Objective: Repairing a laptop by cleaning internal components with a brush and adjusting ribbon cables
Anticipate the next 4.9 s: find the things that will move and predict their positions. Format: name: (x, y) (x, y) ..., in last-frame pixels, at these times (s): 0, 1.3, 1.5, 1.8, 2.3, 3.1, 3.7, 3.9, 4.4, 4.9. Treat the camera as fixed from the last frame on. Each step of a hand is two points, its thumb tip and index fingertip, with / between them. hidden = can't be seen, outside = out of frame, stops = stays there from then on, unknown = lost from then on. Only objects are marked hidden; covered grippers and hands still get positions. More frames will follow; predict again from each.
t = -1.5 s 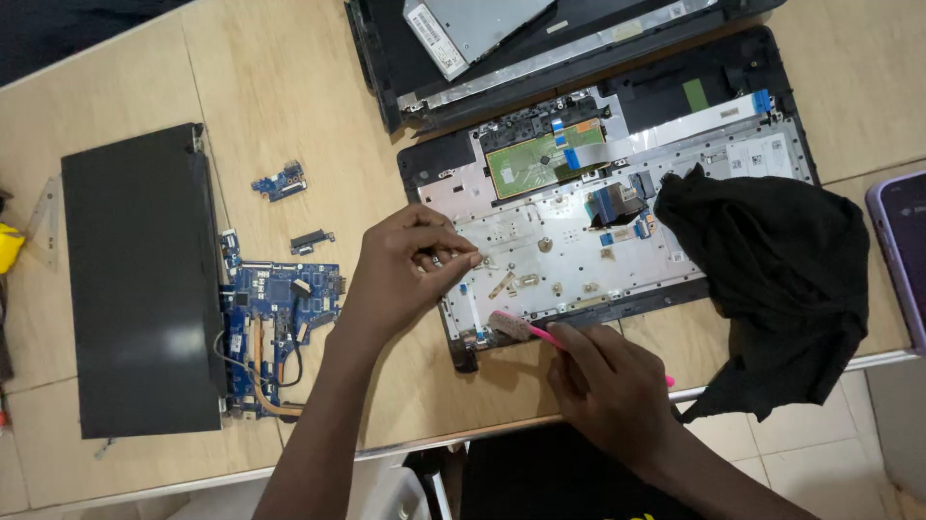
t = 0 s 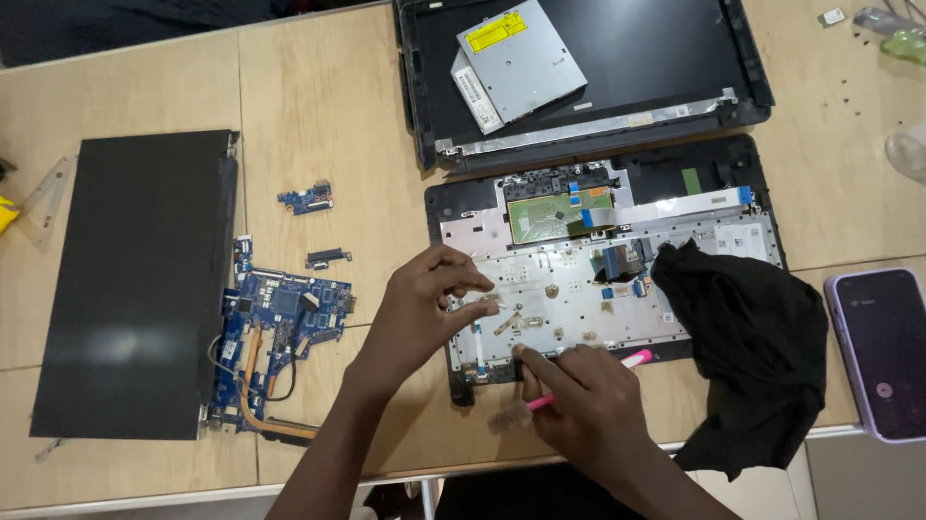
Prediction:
pink toothbrush: (561, 393) (562, 382) (578, 439) (566, 351) (562, 315) (573, 324) (569, 329) (568, 328) (567, 339) (558, 404)
left hand: (496, 308)/(490, 286) (477, 290)/(469, 268) (478, 285)/(474, 275) (475, 274)/(473, 265) (475, 280)/(475, 264) (482, 282)/(475, 276) (496, 304)/(490, 280) (494, 301)/(490, 285) stops
right hand: (533, 369)/(516, 349) (550, 392)/(530, 374) (557, 451)/(550, 438) (528, 363)/(530, 336) (524, 315)/(513, 300) (543, 324)/(530, 314) (540, 334)/(525, 326) (539, 333)/(524, 322) (534, 340)/(524, 333) (550, 406)/(532, 395)

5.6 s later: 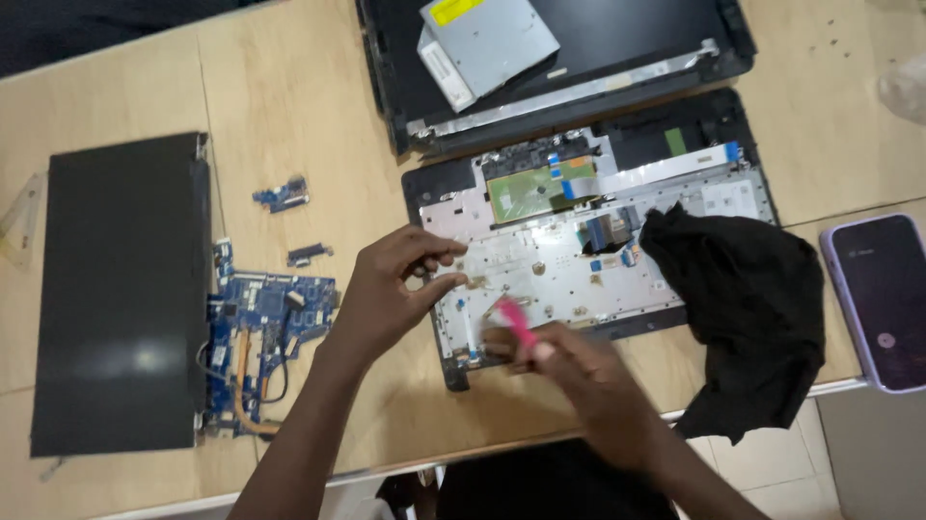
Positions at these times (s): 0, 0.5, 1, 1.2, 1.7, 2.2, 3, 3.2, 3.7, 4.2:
pink toothbrush: (530, 341) (574, 487) (550, 295) (545, 288) (533, 274) (527, 262) (522, 258) (529, 258) (548, 276) (527, 248)
left hand: (467, 279)/(465, 248) (456, 262)/(458, 250) (451, 266)/(449, 258) (448, 260)/(450, 254) (443, 263)/(442, 249) (434, 274)/(442, 248) (442, 281)/(441, 243) (448, 276)/(440, 234) (447, 259)/(446, 245) (435, 263)/(447, 243)
right hand: (538, 348)/(514, 372) (558, 494)/(602, 513) (530, 298)/(515, 282) (524, 290)/(514, 268) (493, 289)/(486, 281) (486, 272)/(482, 273) (483, 267)/(477, 270) (498, 263)/(485, 261) (505, 287)/(498, 276) (490, 259)/(481, 258)

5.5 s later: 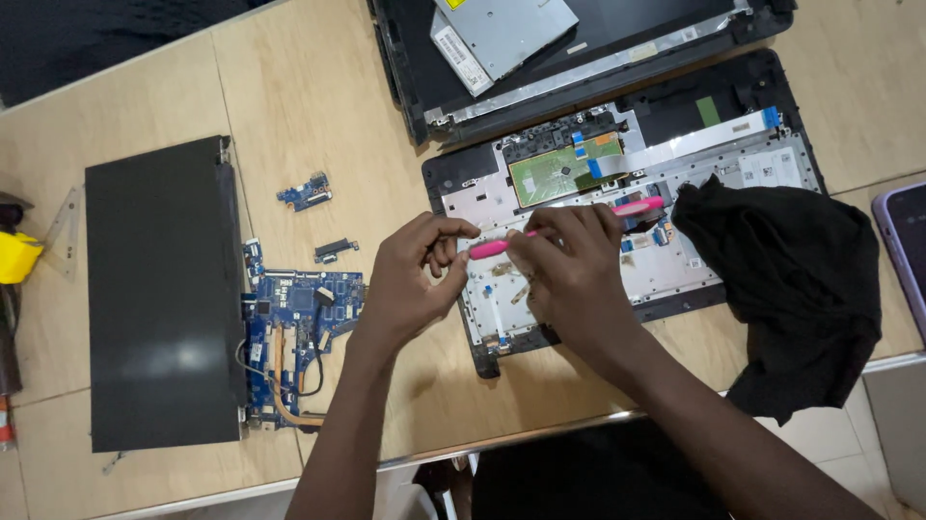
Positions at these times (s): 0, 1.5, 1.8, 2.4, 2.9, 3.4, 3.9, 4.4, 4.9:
pink toothbrush: (560, 228) (618, 271) (612, 278) (605, 275) (583, 259) (582, 252) (577, 262) (593, 257) (613, 277)
left hand: (467, 254)/(474, 233) (495, 266)/(485, 257) (497, 282)/(486, 264) (497, 272)/(483, 263) (486, 270)/(477, 259) (483, 279)/(475, 267) (487, 289)/(479, 269) (492, 287)/(477, 270) (498, 280)/(481, 267)
right hand: (517, 244)/(513, 248) (578, 269)/(574, 260) (568, 280)/(564, 276) (562, 283)/(548, 278) (541, 274)/(537, 274) (539, 271)/(537, 276) (531, 278)/(528, 274) (550, 275)/(543, 270) (586, 286)/(562, 274)

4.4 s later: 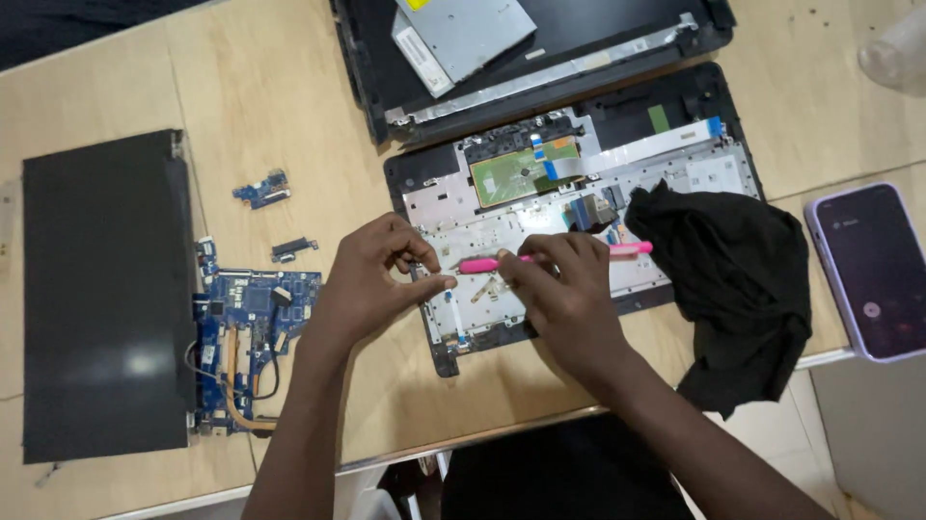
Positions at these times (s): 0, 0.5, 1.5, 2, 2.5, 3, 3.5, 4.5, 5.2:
pink toothbrush: (548, 257) (567, 277) (550, 260) (584, 277) (547, 259) (549, 261) (560, 261) (568, 266) (569, 267)
left hand: (450, 286)/(435, 269) (456, 279)/(439, 266) (445, 271)/(436, 262) (464, 273)/(452, 257) (462, 263)/(448, 252) (454, 264)/(444, 255) (446, 269)/(436, 253) (441, 271)/(448, 266) (432, 276)/(451, 268)
right hand: (507, 275)/(500, 269) (542, 286)/(518, 273) (503, 272)/(498, 270) (559, 280)/(541, 270) (506, 274)/(496, 271) (502, 274)/(496, 275) (522, 272)/(508, 271) (533, 270)/(525, 259) (535, 267)/(525, 252)

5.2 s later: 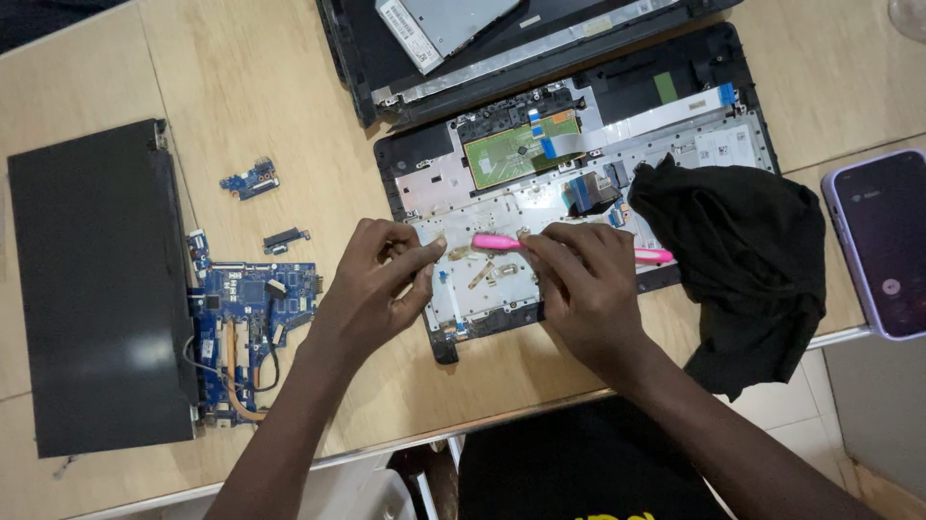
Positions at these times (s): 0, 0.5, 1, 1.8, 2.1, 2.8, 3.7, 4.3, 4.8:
pink toothbrush: (566, 248) (565, 249) (564, 250) (560, 251) (559, 253) (558, 253) (569, 270) (525, 248) (524, 248)
left hand: (423, 262)/(443, 253) (418, 245)/(437, 238) (428, 255)/(437, 251) (427, 249)/(436, 246) (426, 254)/(435, 252) (429, 253)/(438, 247) (452, 265)/(433, 248) (437, 251)/(435, 244) (429, 252)/(428, 242)
right hand: (531, 249)/(520, 234) (532, 253)/(522, 240) (528, 251)/(517, 240) (528, 255)/(516, 240) (527, 253)/(515, 240) (524, 255)/(513, 240) (540, 271)/(526, 264) (482, 259)/(476, 266) (479, 267)/(478, 267)

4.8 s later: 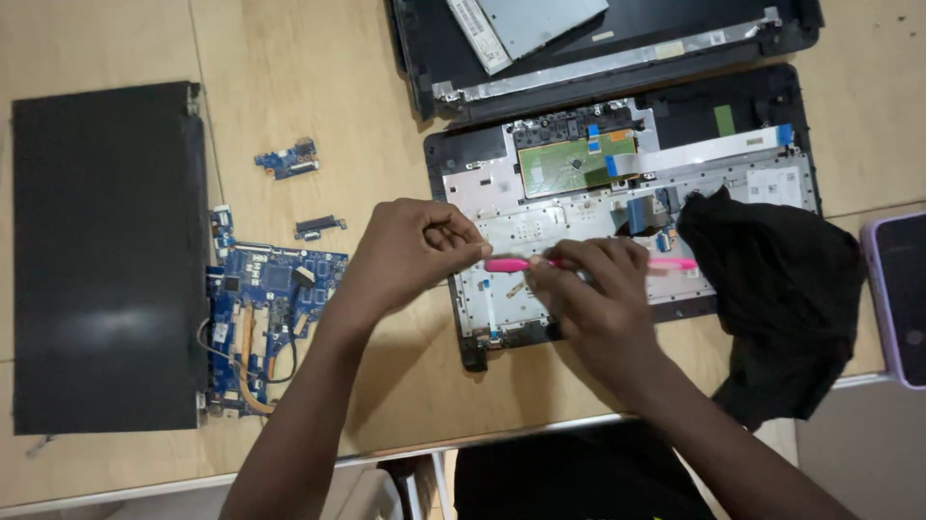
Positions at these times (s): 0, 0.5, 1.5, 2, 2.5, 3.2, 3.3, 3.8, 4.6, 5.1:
pink toothbrush: (582, 264) (586, 273) (592, 268) (591, 270) (616, 284) (613, 291) (610, 290) (596, 279) (606, 283) (600, 274)
left hand: (482, 257)/(480, 246) (472, 230)/(473, 243) (482, 237)/(480, 250) (478, 241)/(476, 249) (478, 269)/(478, 248) (488, 266)/(483, 253) (487, 264)/(484, 251) (478, 265)/(480, 250) (491, 264)/(482, 253) (491, 263)/(484, 253)
right hand: (532, 278)/(532, 278) (547, 287)/(538, 281) (543, 279)/(534, 263) (545, 284)/(536, 269) (589, 279)/(565, 276) (583, 283)/(561, 286) (581, 284)/(560, 289) (553, 285)/(537, 276) (582, 296)/(546, 280) (555, 279)/(541, 268)

